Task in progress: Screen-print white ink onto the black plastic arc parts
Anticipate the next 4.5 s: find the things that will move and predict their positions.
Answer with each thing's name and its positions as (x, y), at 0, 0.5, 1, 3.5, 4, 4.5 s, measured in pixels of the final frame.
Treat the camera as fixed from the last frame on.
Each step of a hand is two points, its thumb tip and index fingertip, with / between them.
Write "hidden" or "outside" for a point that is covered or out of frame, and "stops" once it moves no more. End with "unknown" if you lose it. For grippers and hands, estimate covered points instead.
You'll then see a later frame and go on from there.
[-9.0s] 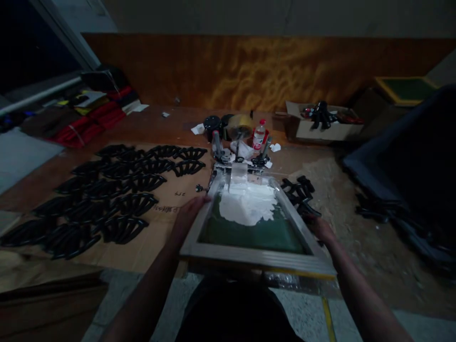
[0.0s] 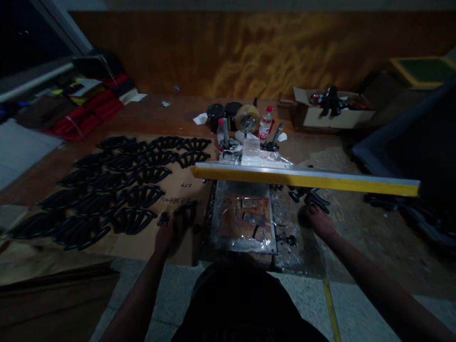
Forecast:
aluminium screen-printing frame: (274, 176) (277, 175) (258, 212) (273, 175) (281, 171) (260, 211)
black plastic arc part: (305, 218) (243, 212) hidden hidden (161, 226) (161, 226)
black plastic arc part: hidden hidden hidden (319, 216) (241, 211) hidden
left hand: (180, 224)/(179, 217) (196, 183)/(201, 190) (217, 205)/(220, 200) unknown
right hand: (309, 214)/(300, 213) (247, 214)/(241, 211) unknown

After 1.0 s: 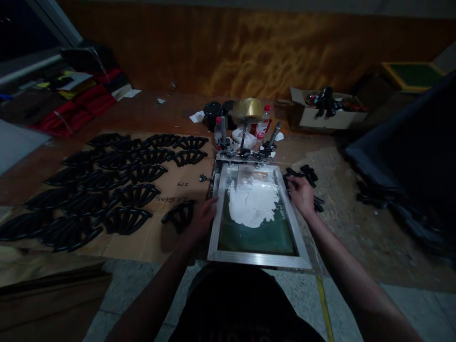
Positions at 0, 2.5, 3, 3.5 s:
aluminium screen-printing frame: (254, 211) (270, 174) (278, 170) (257, 210)
black plastic arc part: hidden (314, 214) (238, 210) hidden

